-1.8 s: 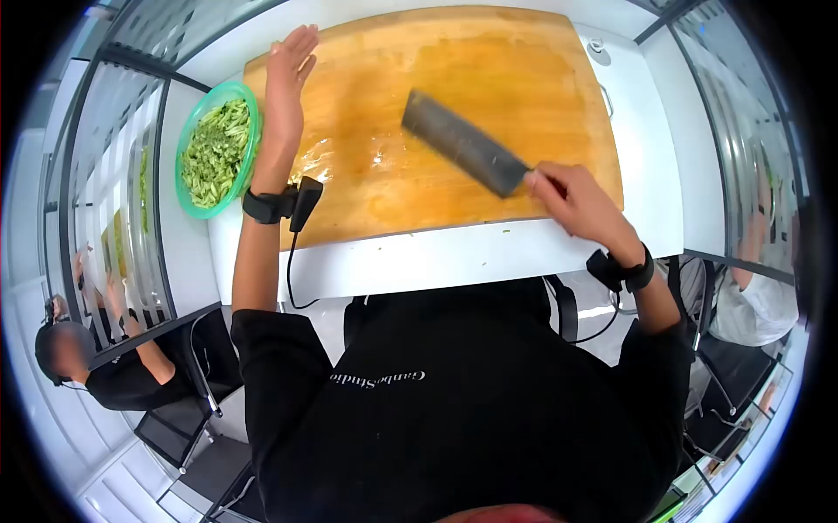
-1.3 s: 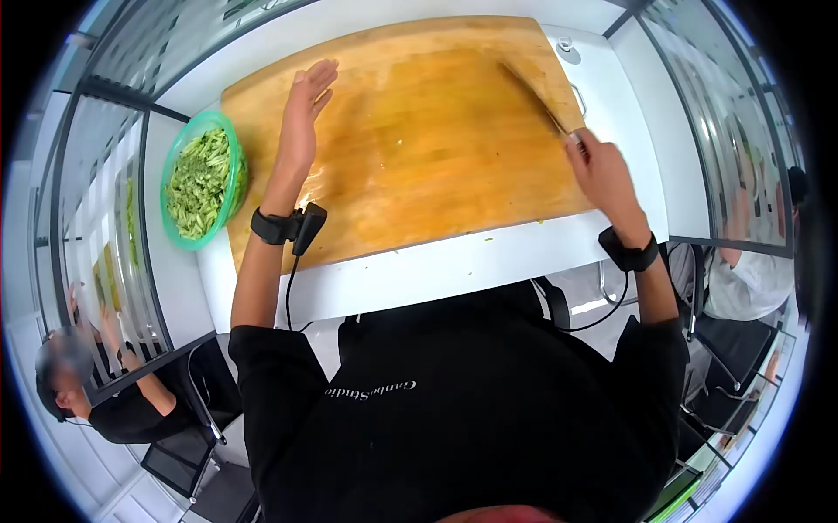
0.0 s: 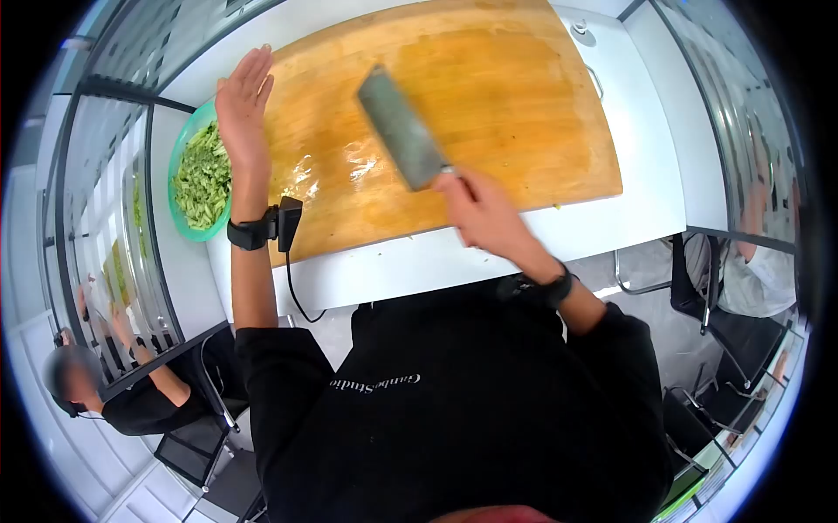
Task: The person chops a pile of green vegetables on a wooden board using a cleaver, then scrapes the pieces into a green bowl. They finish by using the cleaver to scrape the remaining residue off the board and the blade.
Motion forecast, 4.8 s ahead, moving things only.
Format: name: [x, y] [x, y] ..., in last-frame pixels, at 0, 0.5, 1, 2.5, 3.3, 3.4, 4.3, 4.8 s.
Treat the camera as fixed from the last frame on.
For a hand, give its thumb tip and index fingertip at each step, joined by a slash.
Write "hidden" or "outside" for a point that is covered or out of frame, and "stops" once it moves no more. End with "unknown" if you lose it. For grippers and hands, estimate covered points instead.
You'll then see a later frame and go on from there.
steel cleaver with red handle: [402, 129] [374, 137] [559, 126] [277, 104] [167, 135] [162, 132] [397, 205] [392, 181]
right hand: [439, 179]/[434, 194] [421, 179]/[417, 193] [590, 181]/[569, 194] [298, 132]/[301, 169] [199, 161]/[229, 163] [199, 160]/[229, 162] [471, 231]/[487, 237] [464, 212]/[486, 227]

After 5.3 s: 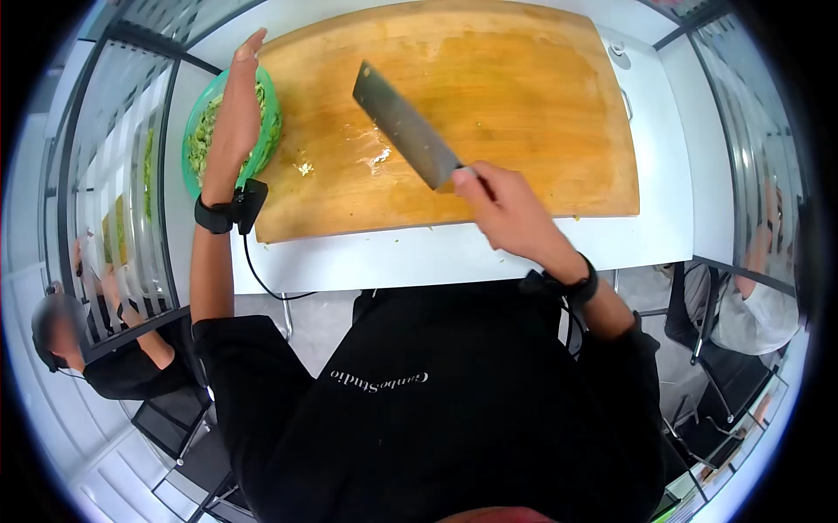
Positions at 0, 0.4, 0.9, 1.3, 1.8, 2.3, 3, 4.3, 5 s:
steel cleaver with red handle: [407, 127] [439, 102] [471, 103] [352, 130] [359, 130] [359, 103] [321, 142] [427, 105] [506, 74]
left hand: [241, 53]/[261, 32] [254, 46]/[288, 21] [245, 54]/[280, 29] [245, 53]/[283, 28] [263, 50]/[294, 26] [257, 52]/[293, 28] [213, 58]/[261, 14] [286, 7]/outside [341, 30]/[372, 14]
right hand: [469, 171]/[475, 192] [474, 156]/[468, 179] [494, 156]/[491, 179] [383, 173]/[392, 197] [399, 180]/[406, 201] [391, 149]/[395, 170] [348, 183]/[359, 206] [453, 146]/[445, 169] [542, 120]/[555, 131]

